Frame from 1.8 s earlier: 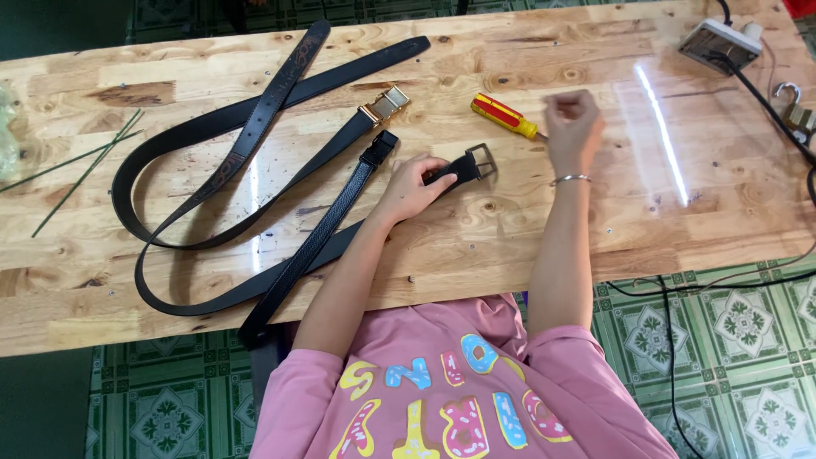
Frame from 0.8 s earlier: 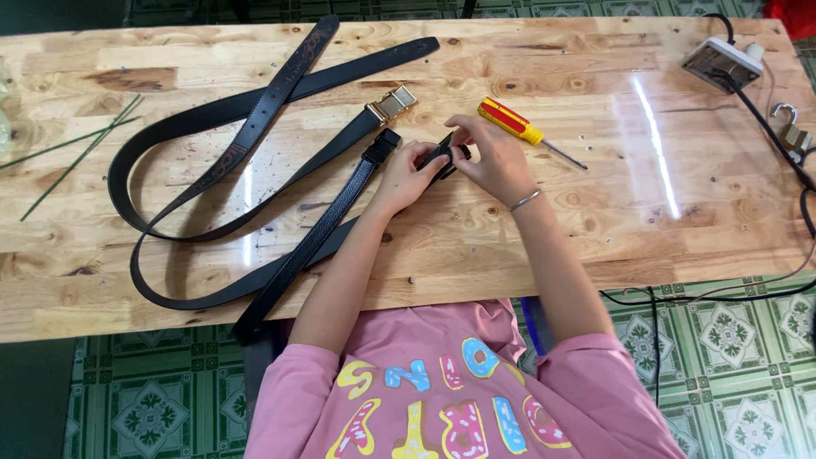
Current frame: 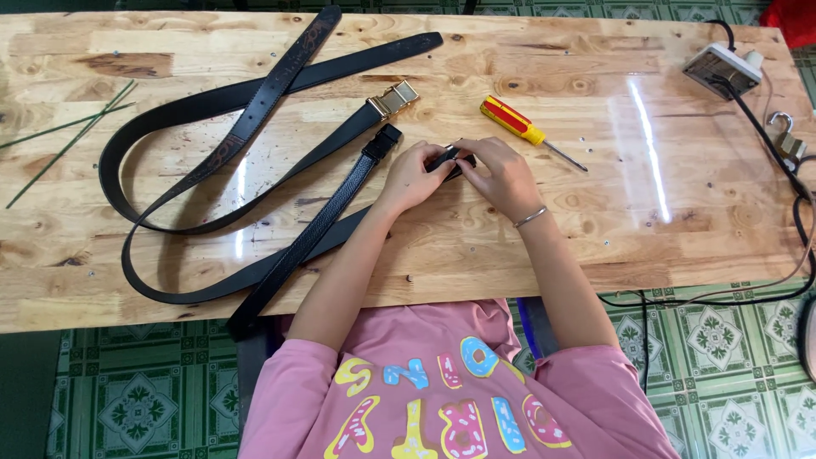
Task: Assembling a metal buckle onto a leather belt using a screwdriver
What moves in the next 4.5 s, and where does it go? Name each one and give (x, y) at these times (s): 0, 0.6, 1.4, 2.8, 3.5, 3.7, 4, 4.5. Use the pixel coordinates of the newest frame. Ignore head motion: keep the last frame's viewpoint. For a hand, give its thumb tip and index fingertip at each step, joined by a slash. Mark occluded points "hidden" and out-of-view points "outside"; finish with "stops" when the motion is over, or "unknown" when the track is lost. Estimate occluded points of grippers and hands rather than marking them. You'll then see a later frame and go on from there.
right hand: (460, 160)/(455, 145) (462, 164)/(461, 157) (464, 167)/(463, 160) (460, 169)/(464, 166) (461, 173)/(458, 163) (458, 177)/(461, 162) (462, 172)/(459, 164) (498, 143)/(500, 143)

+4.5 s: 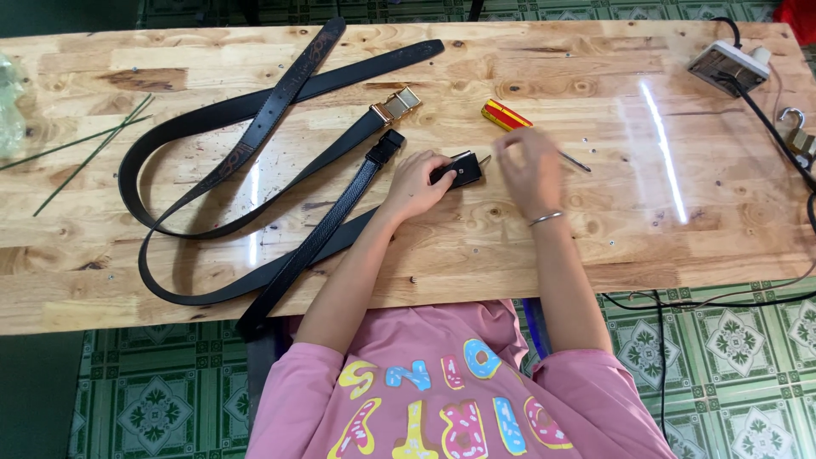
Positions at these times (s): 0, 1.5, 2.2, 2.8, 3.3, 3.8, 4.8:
yellow and red screwdriver: (518, 124) (536, 173) (532, 170) (536, 157) (526, 154) (528, 163) (520, 169)
right hand: (498, 144)/(501, 145) (527, 167)/(526, 164) (516, 162)/(518, 159) (493, 139)/(632, 121) (539, 165)/(577, 96) (536, 174)/(553, 124) (519, 171)/(535, 131)

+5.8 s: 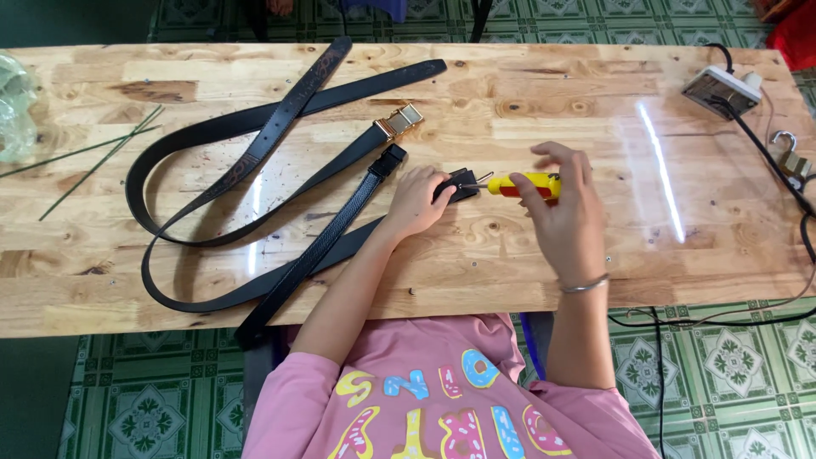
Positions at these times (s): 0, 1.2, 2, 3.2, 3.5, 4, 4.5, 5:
yellow and red screwdriver: (510, 186) (517, 177) (519, 171) (512, 169) (514, 170) (510, 176) (515, 177) (516, 183)
right hand: (519, 174)/(541, 152) (526, 190)/(563, 120) (514, 171)/(557, 124) (522, 171)/(541, 134) (532, 180)/(557, 127) (521, 174)/(535, 147) (517, 178)/(537, 142) (531, 200)/(540, 141)

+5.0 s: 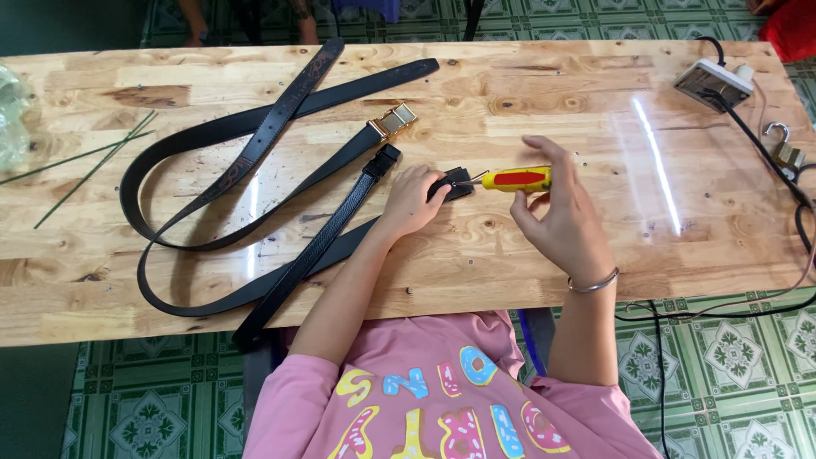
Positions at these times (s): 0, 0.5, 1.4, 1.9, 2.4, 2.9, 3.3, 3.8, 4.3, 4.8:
yellow and red screwdriver: (507, 180) (501, 177) (510, 170) (502, 173) (499, 173) (504, 179) (508, 189) (520, 195) (507, 198) (513, 202)
right hand: (523, 196)/(531, 137) (510, 192)/(521, 137) (521, 173)/(550, 110) (505, 178)/(519, 139) (498, 177)/(514, 137) (499, 182)/(515, 150) (519, 204)/(532, 176) (532, 187)/(564, 201) (513, 195)/(544, 203) (526, 220)/(527, 188)

